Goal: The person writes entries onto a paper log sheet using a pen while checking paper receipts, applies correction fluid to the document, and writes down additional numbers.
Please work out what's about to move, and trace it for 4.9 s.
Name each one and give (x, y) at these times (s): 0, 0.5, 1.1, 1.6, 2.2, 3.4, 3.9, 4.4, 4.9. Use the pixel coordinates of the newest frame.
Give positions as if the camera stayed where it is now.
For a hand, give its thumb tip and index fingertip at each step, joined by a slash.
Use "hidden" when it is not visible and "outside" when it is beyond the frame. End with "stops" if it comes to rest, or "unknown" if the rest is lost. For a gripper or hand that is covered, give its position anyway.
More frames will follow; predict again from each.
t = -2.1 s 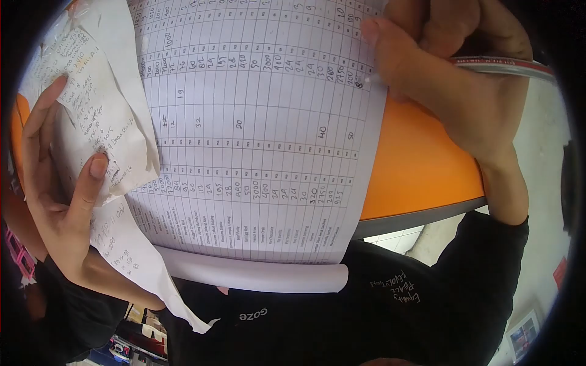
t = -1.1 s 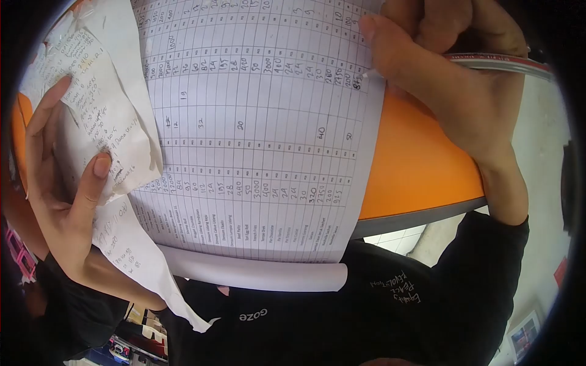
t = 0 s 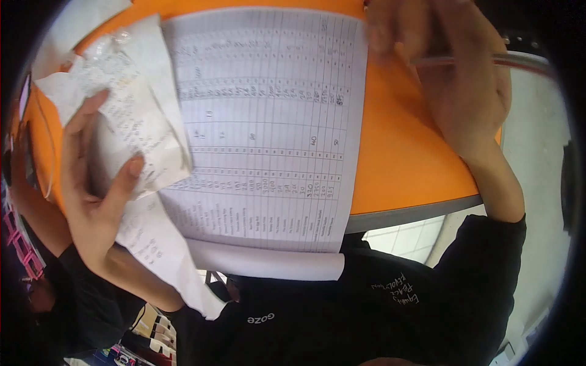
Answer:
clear pen with red stripe: (462, 60) (396, 65) (371, 49) (481, 65) (521, 210) (286, 155) (312, 243) (217, 235) (199, 204)
stapled paper log sheets: (261, 142) (261, 142) (250, 134) (275, 112) (275, 181) (262, 153) (256, 162) (264, 146) (270, 115)
bunch of handwritten paper receipts: (136, 137) (135, 162) (108, 181) (64, 122) (43, 242) stops
left hand: (132, 161)/(105, 101) (126, 170)/(106, 108) (142, 153)/(95, 98) (83, 100)/(62, 71) (149, 230)/(100, 156) (165, 231)/(163, 227) (154, 247)/(162, 240) (161, 256)/(164, 235) (127, 168)/(104, 142)
right hand: outside/(407, 20) (369, 95)/(384, 59) (368, 69)/(380, 71) (457, 58)/(452, 61) (485, 202)/(493, 201) (252, 198)/(257, 180) (285, 279)/(311, 273) (236, 259)/(223, 231) (214, 222)/(183, 187)

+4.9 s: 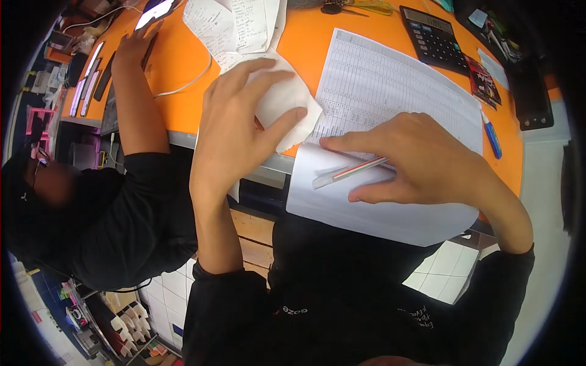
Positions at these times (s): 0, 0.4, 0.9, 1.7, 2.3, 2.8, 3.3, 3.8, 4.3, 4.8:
clear pen with red stripe: (355, 169) (310, 15) outside (307, 25) (312, 26) (374, 2) (381, 11) (379, 15) (387, 11) (378, 14)
bunch of handwritten paper receipts: (249, 50) (243, 44) (256, 29) (271, 61) (280, 59) (282, 63) (291, 58) stops
left hand: (296, 111)/(283, 79) (293, 114)/(284, 79) (278, 88)/(243, 52) (261, 35)/(231, 19) (276, 40)/(261, 10) (279, 48)/(273, 25) (319, 92)/(286, 23) (316, 91)/(286, 22) stops
right hand: (364, 188)/(342, 152) (301, 38)/(307, 46) (280, 13)/(289, 25) (287, 45)/(295, 51) (297, 46)/(288, 48) outside/(361, 11) (337, 25)/(360, 24) (339, 31)/(363, 28) (344, 19)/(368, 21) (337, 32)/(361, 28)

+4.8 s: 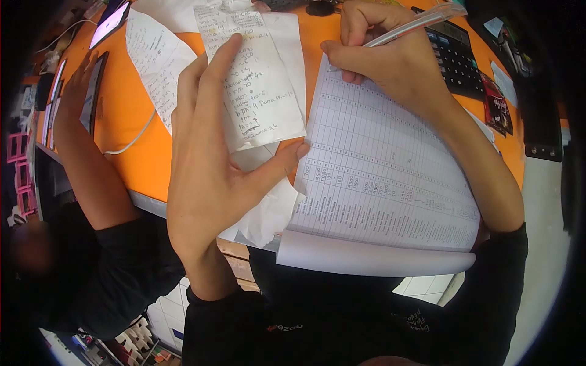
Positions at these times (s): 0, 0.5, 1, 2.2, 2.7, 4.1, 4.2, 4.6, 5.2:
clear pen with red stripe: (398, 32) (410, 38) (402, 60) (393, 63) (393, 64) (412, 48) (441, 35) hidden hidden
bunch of handwritten paper receipts: (258, 105) (253, 110) (251, 110) hidden hidden hidden (246, 109) stops
left hand: (295, 148)/(247, 45) (298, 151)/(252, 45) (299, 156)/(261, 42) unknown
right hand: (332, 55)/(370, 51) (332, 32)/(376, 43) (322, 53)/(367, 66) (324, 84)/(364, 82) (326, 84)/(365, 83) (341, 29)/(370, 53) (373, 8)/(395, 42) (467, 111)/(474, 136) (449, 113)/(456, 129)

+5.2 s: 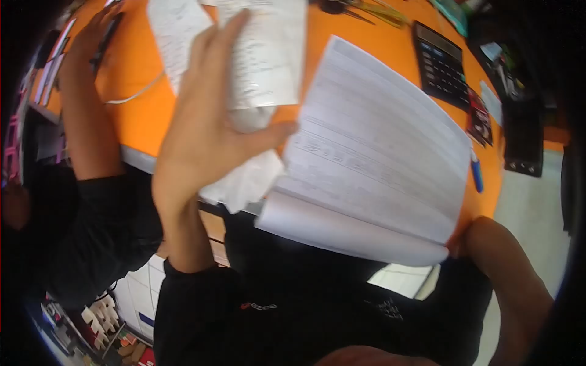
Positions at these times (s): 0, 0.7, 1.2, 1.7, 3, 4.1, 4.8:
clear pen with red stripe: hidden hidden hidden (397, 79) (396, 86) (428, 75) (418, 80)
bunch of handwritten paper receipts: (258, 75) (265, 77) (262, 82) (267, 82) (272, 92) (270, 97) (271, 80)
left hand: (292, 127)/(270, 13) (288, 132)/(266, 22) (310, 136)/(264, 13) (302, 133)/(271, 13) (269, 85)/(275, 54) (296, 129)/(285, 48) (281, 95)/(285, 50)
right hand: (427, 113)/(432, 128) (436, 122)/(435, 132) (481, 81)/(450, 90) (341, 36)/(343, 21) (335, 61)/(352, 48) (355, 48)/(372, 49) (375, 37)/(358, 37)

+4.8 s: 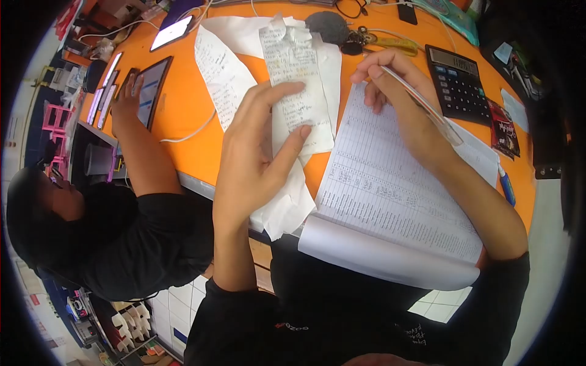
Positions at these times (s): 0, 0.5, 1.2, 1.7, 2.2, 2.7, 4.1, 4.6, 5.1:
clear pen with red stripe: (419, 99) (412, 103) (412, 106) (427, 94) (423, 77) (425, 81) (422, 86) (423, 88) (370, 140)
bunch of handwritten paper receipts: (295, 119) (294, 119) (294, 119) (295, 120) (309, 124) (311, 125) (297, 128) (310, 135) (304, 127)
left hand: (305, 131)/(302, 93) (300, 128)/(301, 93) (298, 127)/(300, 96) (297, 129)/(300, 99) (295, 138)/(314, 111) (295, 140)/(315, 112) (326, 157)/(306, 95) (322, 157)/(301, 94) (320, 161)/(299, 97)
right hand: (373, 68)/(362, 71) (366, 78)/(360, 79) (366, 82)/(358, 81) (376, 47)/(364, 41) (352, 48)/(348, 37) (353, 57)/(351, 41) (376, 66)/(372, 83) (376, 80)/(384, 87) (343, 129)/(327, 122)

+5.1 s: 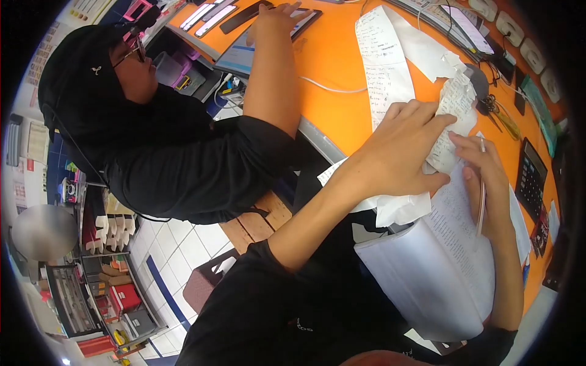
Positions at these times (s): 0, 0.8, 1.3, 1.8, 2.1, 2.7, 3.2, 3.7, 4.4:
clear pen with red stripe: (482, 186) (473, 193) (474, 190) (476, 186) (481, 185) (514, 173) (501, 180) (493, 192) (489, 195)
bunch of handwritten paper receipts: (435, 146) (420, 124) stops
left hand: (442, 180)/(453, 123) (373, 271)/(378, 261) (396, 250)/(400, 239) (355, 288)/(364, 281) (378, 278)/(397, 276) (433, 178)/(444, 161) (431, 179)/(442, 159) (428, 179)/(442, 158) (425, 179)/(443, 158)
right hand: (467, 166)/(461, 154) (457, 172)/(451, 169) (457, 176)/(454, 168) (464, 153)/(455, 144) (467, 150)/(457, 144) (483, 146)/(478, 141) (461, 172)/(470, 167) (446, 189)/(467, 196) (447, 188)/(469, 201)

